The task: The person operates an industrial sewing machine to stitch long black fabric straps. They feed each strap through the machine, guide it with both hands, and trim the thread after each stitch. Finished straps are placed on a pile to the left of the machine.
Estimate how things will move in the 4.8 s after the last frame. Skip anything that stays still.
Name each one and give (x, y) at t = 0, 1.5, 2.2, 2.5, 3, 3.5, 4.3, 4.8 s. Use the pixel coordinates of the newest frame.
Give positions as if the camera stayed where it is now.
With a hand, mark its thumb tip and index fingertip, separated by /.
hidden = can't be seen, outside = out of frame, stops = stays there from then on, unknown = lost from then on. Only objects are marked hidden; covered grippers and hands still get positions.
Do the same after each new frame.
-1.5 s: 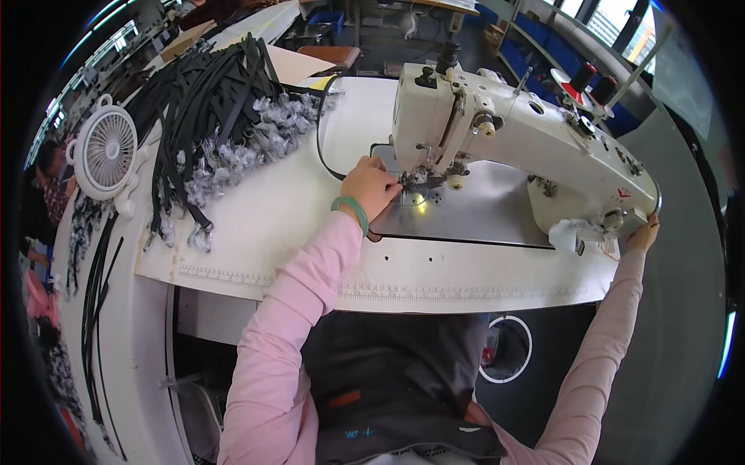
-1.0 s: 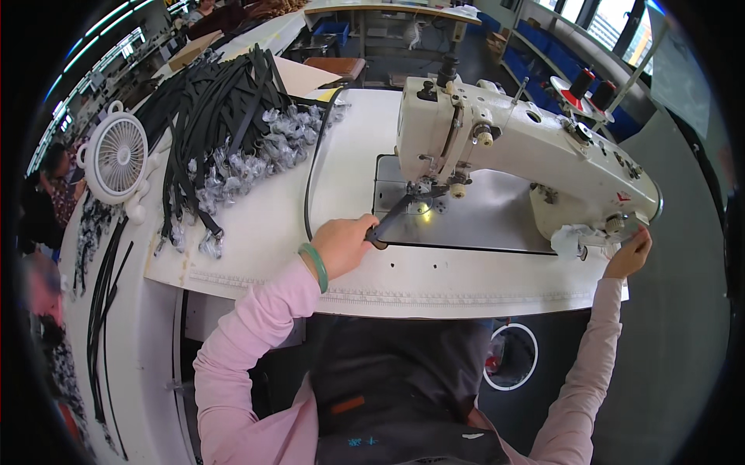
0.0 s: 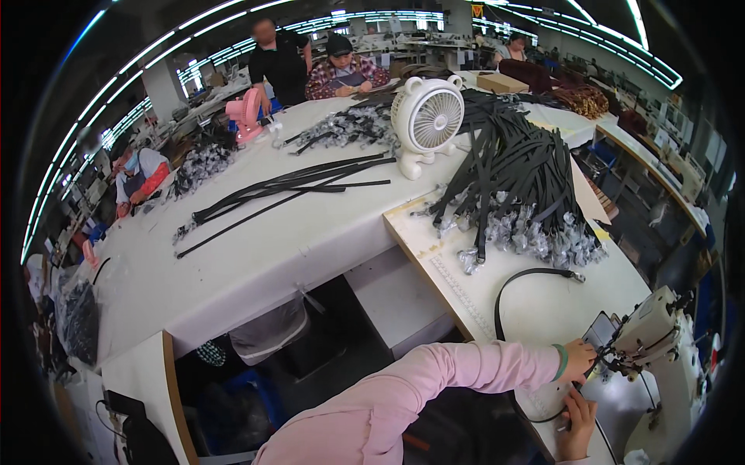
black strap with metal clasps: (512, 389) (538, 428) (571, 395) (581, 386) (587, 377) (593, 367) (605, 346) (604, 357)
left hand: (581, 384)/(586, 364) (540, 417)/(546, 413) (569, 388)/(586, 371) stops
right hand: (566, 413)/(568, 401) (555, 423)/(559, 412) (557, 419)/(561, 409) stops

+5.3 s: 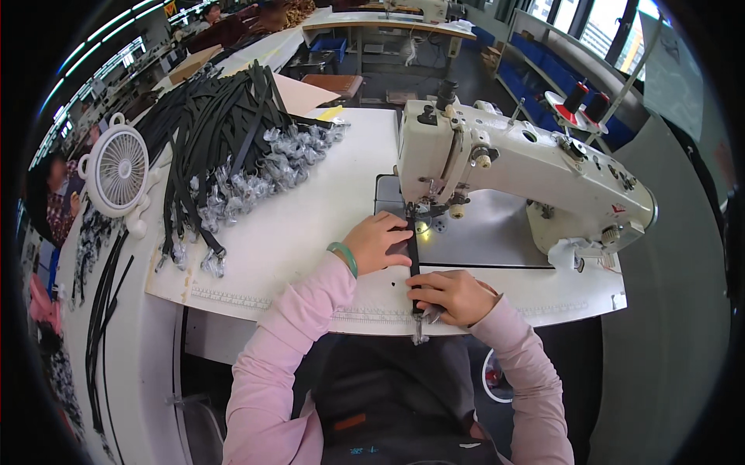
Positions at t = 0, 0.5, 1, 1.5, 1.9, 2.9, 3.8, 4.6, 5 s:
black strap with metal clasps: (413, 246) (411, 239) (409, 229) (407, 217) stops
small thread snips: (432, 315) (437, 311) (435, 277) hidden hidden hidden hidden hidden hidden
left hand: (408, 263)/(408, 234) (405, 263)/(407, 236) (398, 246)/(407, 239) (412, 247)/(409, 233) (406, 242)/(412, 232) (405, 240)/(408, 234) (402, 238)/(405, 232) stops
right hand: (429, 307)/(416, 295) (441, 307)/(419, 290) (440, 276)/(420, 259) (548, 246)/(549, 229) (660, 203)/(658, 205) (648, 230)/(639, 223) (655, 209)/(652, 211) (657, 207)/(653, 210) (652, 220)/(646, 219)

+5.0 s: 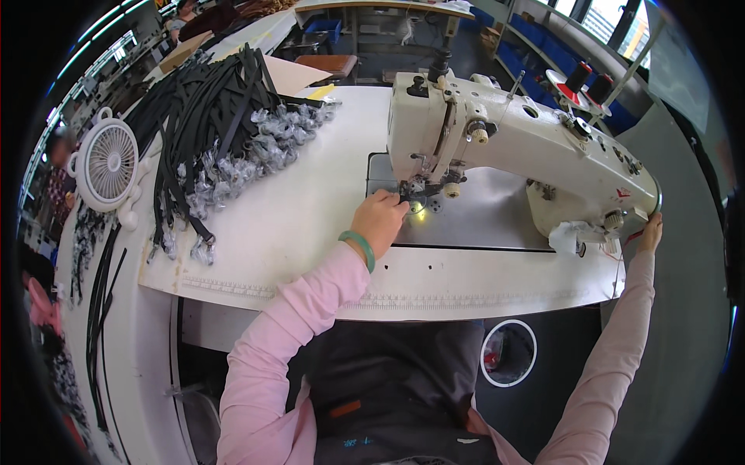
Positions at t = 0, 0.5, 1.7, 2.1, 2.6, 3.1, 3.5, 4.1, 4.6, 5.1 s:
black strap with metal clasps: (404, 194) (410, 192) (408, 189) (396, 171) (389, 125) (387, 120) (387, 120) (387, 120) (387, 120) hidden
black strap with metal clasps: (176, 189) (176, 189) (176, 189) (176, 189) (176, 189) (171, 201) (239, 297) (394, 319) (392, 299) (383, 289)
left hand: (399, 215)/(402, 210) (398, 212)/(404, 208) (401, 216)/(404, 209) (386, 204)/(390, 197) (377, 175)/(377, 170) (219, 227)/(221, 217) (391, 286)/(402, 306) (356, 248)/(357, 206) (387, 234)/(391, 215) (395, 226)/(395, 209)
right hand: (658, 210)/(652, 208) (655, 215)/(649, 214) (655, 222)/(649, 219) (657, 204)/(654, 203) (652, 213)/(647, 208) (607, 232)/(593, 228) (414, 330)/(395, 320) (420, 373)/(421, 372) (531, 286)/(530, 275) (660, 194)/(657, 195)

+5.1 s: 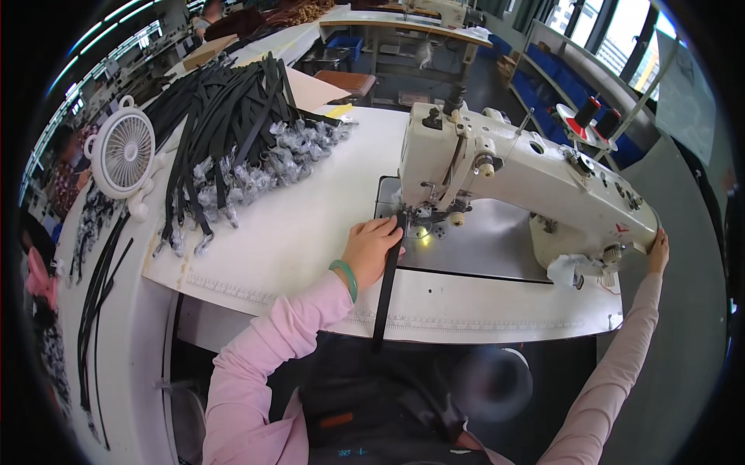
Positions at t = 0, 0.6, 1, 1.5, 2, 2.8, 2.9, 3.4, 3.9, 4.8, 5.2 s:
black strap with metal clasps: (383, 308) (402, 304) (405, 312) (415, 311) (408, 313) (416, 311) (409, 312) stops
left hand: (400, 248)/(402, 232) (411, 249)/(416, 236) (403, 253)/(413, 236) (406, 252)/(416, 236) (404, 251)/(414, 235) (406, 246)/(419, 233) (404, 247)/(416, 233) (399, 251)/(410, 236) (400, 248)/(411, 234) (406, 242)/(419, 230) (404, 238)/(416, 230)
right hand: (662, 228)/(659, 230) (663, 213)/(660, 216) (662, 231)/(656, 233) (653, 251)/(647, 249) (660, 238)/(652, 240) (655, 258)/(651, 255) (654, 256)/(650, 252) (659, 227)/(656, 229) (665, 217)/(662, 217) (669, 223)/(667, 226) (662, 238)/(657, 236)

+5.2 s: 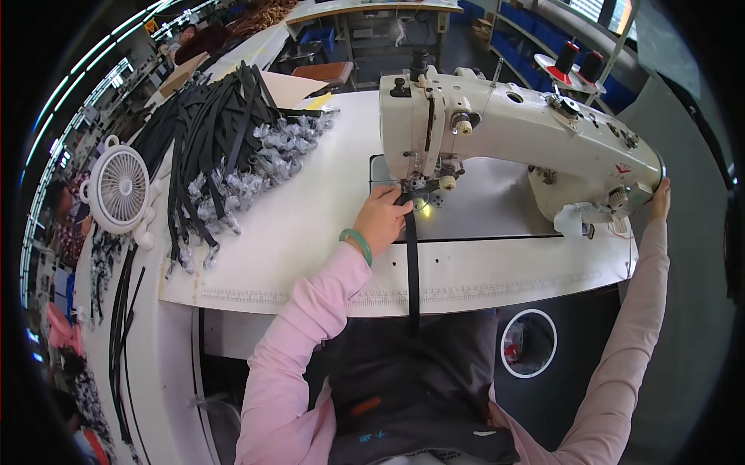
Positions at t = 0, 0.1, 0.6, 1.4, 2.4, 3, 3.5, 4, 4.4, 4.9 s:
black strap with metal clasps: hidden hidden hidden hidden (394, 157) (305, 165) (308, 161) (337, 165) (338, 167) (319, 172)
small thread snips: hidden hidden hidden hidden hidden (421, 208) (414, 194) (416, 217) (432, 273) (429, 272)
left hand: (400, 215)/(410, 204) (400, 212)/(408, 204) (402, 216)/(409, 203) (403, 235)/(405, 221) (401, 133)/(390, 115) (368, 196)/(367, 195) (374, 214)/(369, 209) (364, 234)/(365, 221) (350, 228)/(357, 214) (334, 250)/(339, 236)
right hand: (662, 174)/(657, 173) (659, 158)/(658, 159) (652, 192)/(646, 190) (427, 287)/(413, 275) (436, 263)/(429, 241) (432, 224)/(435, 208) (418, 213)/(414, 197) (417, 221)/(423, 211) (420, 262)/(412, 254) (423, 261)/(414, 254)

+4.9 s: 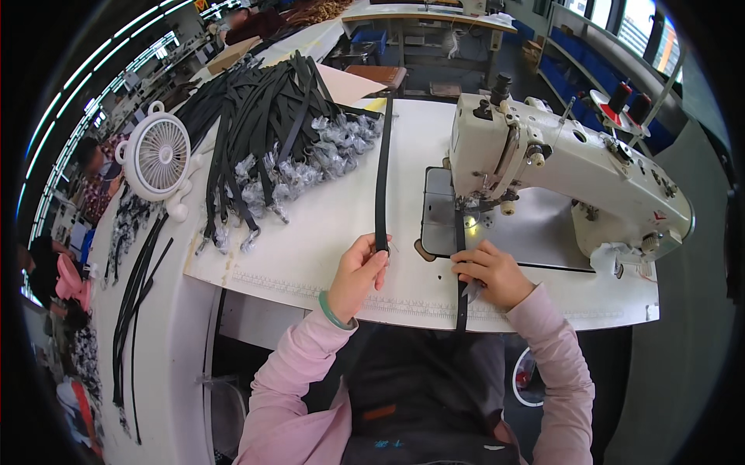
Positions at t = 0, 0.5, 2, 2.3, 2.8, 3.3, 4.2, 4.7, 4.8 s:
black strap with metal clasps: (462, 305) (463, 302) (458, 308) (458, 318) (456, 301) (459, 251) (460, 206) (460, 217) (459, 215)
left hand: (385, 254)/(391, 240) (384, 259)/(386, 242) (240, 270)/(247, 254) (429, 261)/(440, 249) (446, 242)/(453, 232) (454, 250)/(459, 229) (457, 252)/(463, 228) (454, 247)/(458, 229) (453, 245)/(457, 231)

